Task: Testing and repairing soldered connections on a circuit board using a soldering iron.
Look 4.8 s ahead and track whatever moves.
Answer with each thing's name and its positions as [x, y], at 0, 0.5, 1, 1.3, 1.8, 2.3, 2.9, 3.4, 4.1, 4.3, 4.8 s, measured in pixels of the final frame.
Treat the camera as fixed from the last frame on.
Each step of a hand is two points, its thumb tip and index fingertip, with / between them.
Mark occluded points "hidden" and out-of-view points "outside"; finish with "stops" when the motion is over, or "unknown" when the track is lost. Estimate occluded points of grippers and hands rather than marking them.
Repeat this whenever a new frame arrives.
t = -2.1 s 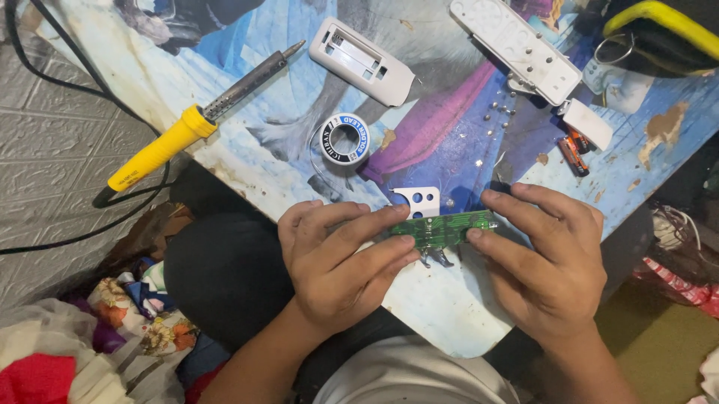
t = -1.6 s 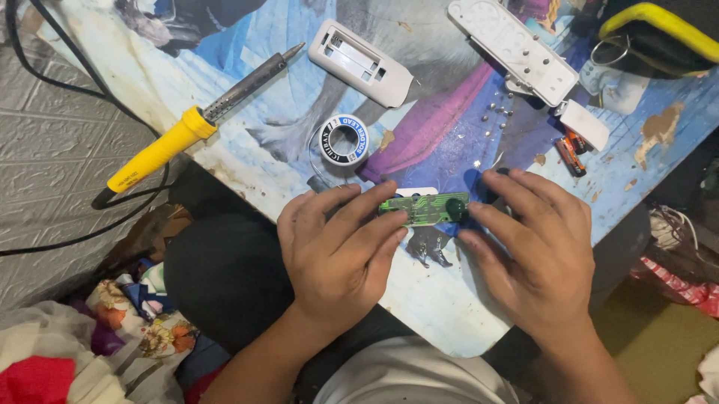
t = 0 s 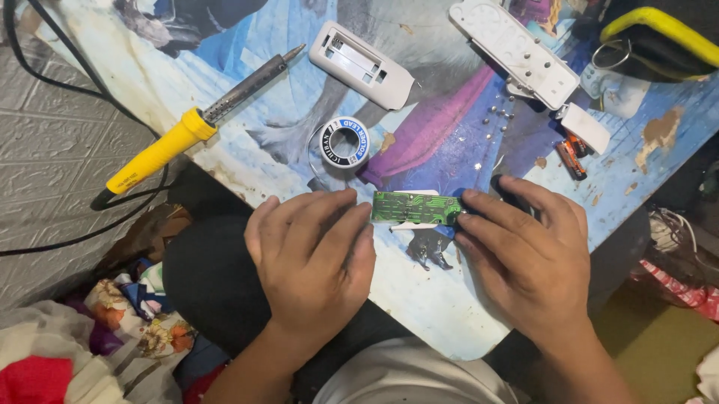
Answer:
thin red wire: hidden hidden hidden [340, 301] [407, 300] [426, 302] [392, 325] [390, 334] [390, 336] [415, 330] [394, 308]
left hand: [366, 219]/[368, 211] [325, 214]/[306, 204] [314, 235]/[269, 207] [401, 302]/[329, 271] [446, 328]/[413, 287] [426, 318]/[430, 316] [416, 331]/[418, 341] [416, 347]/[414, 342] [417, 337]/[421, 349] [419, 344]/[421, 347] [418, 343]/[416, 351]
right hand: [460, 233]/[462, 218] [467, 238]/[471, 222] [487, 242]/[496, 231] [455, 296]/[446, 282] [445, 296]/[447, 265] [441, 308]/[453, 289] [438, 329]/[428, 307] [443, 339]/[431, 338] [460, 321]/[462, 290] [434, 337]/[437, 318] [438, 326]/[440, 302]

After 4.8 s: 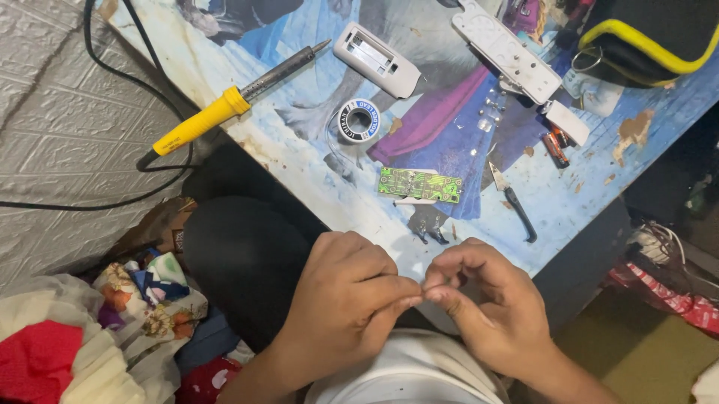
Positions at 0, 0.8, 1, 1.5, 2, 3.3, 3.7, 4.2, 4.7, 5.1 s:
thin red wire: [395, 268] [370, 240] [370, 238] [379, 239] [396, 247] [396, 225] [396, 225] [396, 225] [396, 225] [444, 240]
spool of solder wire: [358, 121] [358, 121] [358, 121] [358, 121] [358, 121] [358, 121] [353, 139] [314, 143] stops
left hand: [416, 291]/[414, 300] [380, 235]/[379, 239] [382, 234]/[380, 238] [384, 238]/[381, 240] [395, 243]/[398, 241] [328, 165]/[337, 147] [313, 152]/[317, 155] [319, 117]/[312, 94] [428, 236]/[444, 222] [438, 227]/[428, 231]
right hand: [434, 287]/[436, 266] [439, 209]/[448, 174] [435, 215]/[450, 178] [429, 222]/[450, 179] [465, 240]/[462, 229] [541, 214]/[543, 213] [528, 209]/[531, 201] [508, 168]/[508, 163] [498, 147]/[494, 146] [497, 197]/[491, 193]

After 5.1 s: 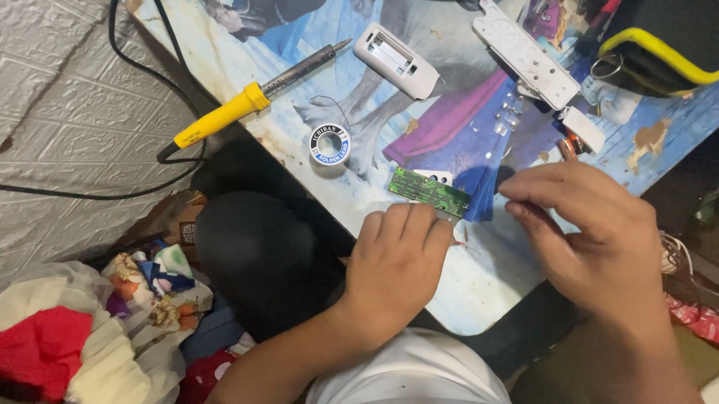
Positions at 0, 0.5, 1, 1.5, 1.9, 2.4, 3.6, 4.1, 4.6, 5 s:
thin red wire: [456, 241] [445, 259] hidden hidden hidden hidden [337, 171] [345, 183] [338, 206] [356, 208]
left hand: [450, 228]/[439, 231] [427, 258]/[426, 261] [433, 285]/[445, 271] [408, 277]/[420, 281] [413, 269]/[421, 268] [413, 264]/[418, 265] [364, 198]/[381, 201] [395, 227]/[408, 230] [397, 223]/[406, 229] [389, 232]/[398, 235]
right hand: [511, 200]/[505, 195] [465, 271]/[476, 246] [454, 270]/[478, 231] [442, 273]/[472, 248] [446, 267]/[478, 261] [444, 267]/[473, 270] [497, 196]/[523, 190] [420, 243]/[438, 230] [457, 263]/[482, 241] [539, 239]/[566, 229]

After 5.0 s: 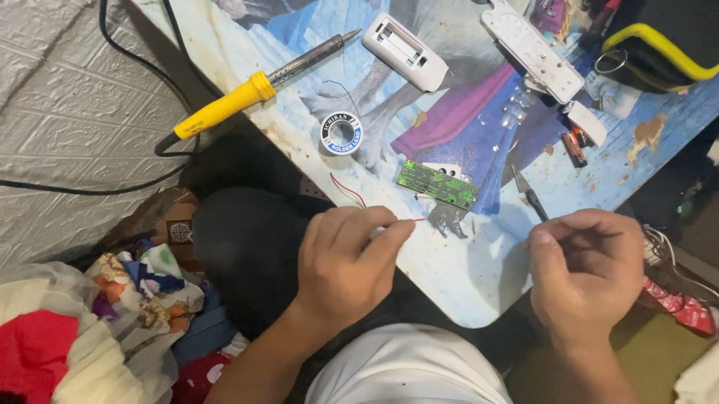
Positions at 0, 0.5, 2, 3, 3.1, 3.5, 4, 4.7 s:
yellow-handled soldering iron: [262, 86] [259, 88] [596, 248] [524, 247] [543, 259] [542, 299] [548, 288] [527, 299]
left hand: [402, 225]/[411, 228] [269, 108]/[246, 72] [346, 97]/[356, 90] [437, 288]/[436, 290] [413, 271]/[414, 268] [399, 235]/[395, 238] [401, 241]/[397, 243] [401, 235]/[399, 239]
right hand: [545, 232]/[572, 222] [586, 208]/[608, 208] [542, 318]/[568, 293] [485, 294]/[514, 299] [513, 306]/[533, 312] [585, 349]/[562, 304] [571, 324]/[572, 303] [553, 332]/[545, 305]

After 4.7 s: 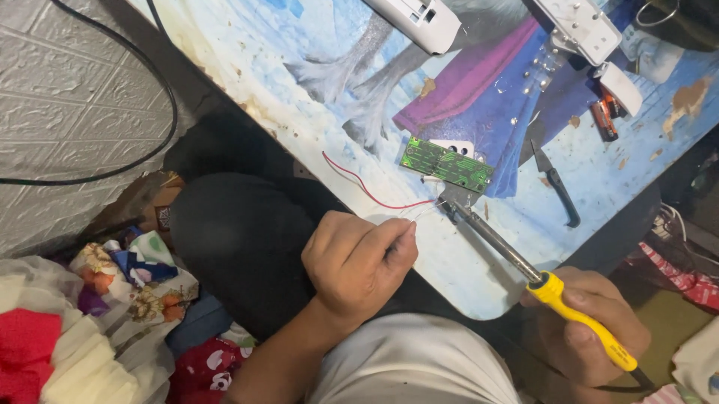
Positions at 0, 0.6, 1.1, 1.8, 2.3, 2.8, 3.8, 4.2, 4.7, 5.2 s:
thin red wire: [372, 198] [372, 198] [372, 198] [372, 198] [372, 198] [372, 198] [372, 198] [350, 182] [363, 184] [379, 189]
yellow-handled soldering iron: [546, 288] [543, 286] [544, 285] [542, 285] [545, 286] [557, 283] outside [648, 271] [592, 242] [557, 206]
left hand: [409, 224]/[405, 228] [412, 222]/[407, 228] [411, 220]/[407, 227] [411, 220]/[408, 225] [412, 220]/[412, 225] [395, 227]/[387, 224] [437, 232]/[427, 228] [426, 216]/[420, 209] [430, 212]/[420, 212] [431, 219]/[421, 233]
right hand: [574, 324]/[566, 295] [575, 324]/[565, 292] [575, 321]/[566, 291] [576, 320]/[561, 291] [579, 321]/[567, 290] [586, 323]/[582, 288] outside/[696, 290] [631, 299]/[606, 270] [557, 312]/[566, 281] [532, 281]/[533, 251]

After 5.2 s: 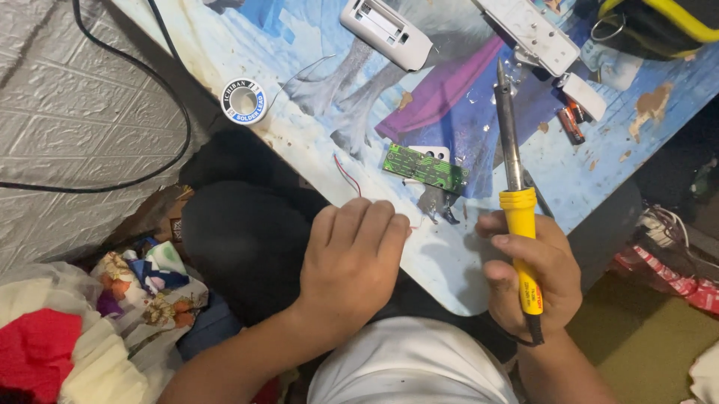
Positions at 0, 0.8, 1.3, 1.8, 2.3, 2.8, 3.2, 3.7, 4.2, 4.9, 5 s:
thin red wire: [355, 187] [339, 210] [322, 192] [309, 157] [324, 177] [327, 183] [331, 182] [291, 125] [315, 110] [323, 94] [322, 95]
yellow-handled soldering iron: [518, 201] [506, 145] [486, 138] [495, 139] [503, 138] [490, 140] [506, 148] [548, 243] [511, 269] stops
left hand: [403, 215]/[396, 228] [370, 241]/[387, 242] [363, 217]/[371, 212] [375, 189]/[377, 193] [403, 202]/[405, 212] [414, 221]/[410, 222] [423, 219]/[414, 228] [382, 165]/[373, 180] [394, 159]/[386, 175] stops
right hand: [497, 270]/[500, 244] [460, 203]/[485, 194] [447, 198]/[468, 183] [449, 200]/[476, 184] [435, 222]/[492, 197] [437, 224]/[489, 198] [453, 232]/[509, 203] [558, 285]/[535, 265] [535, 311]/[534, 280] [531, 301]/[527, 276] [530, 303]/[527, 278]

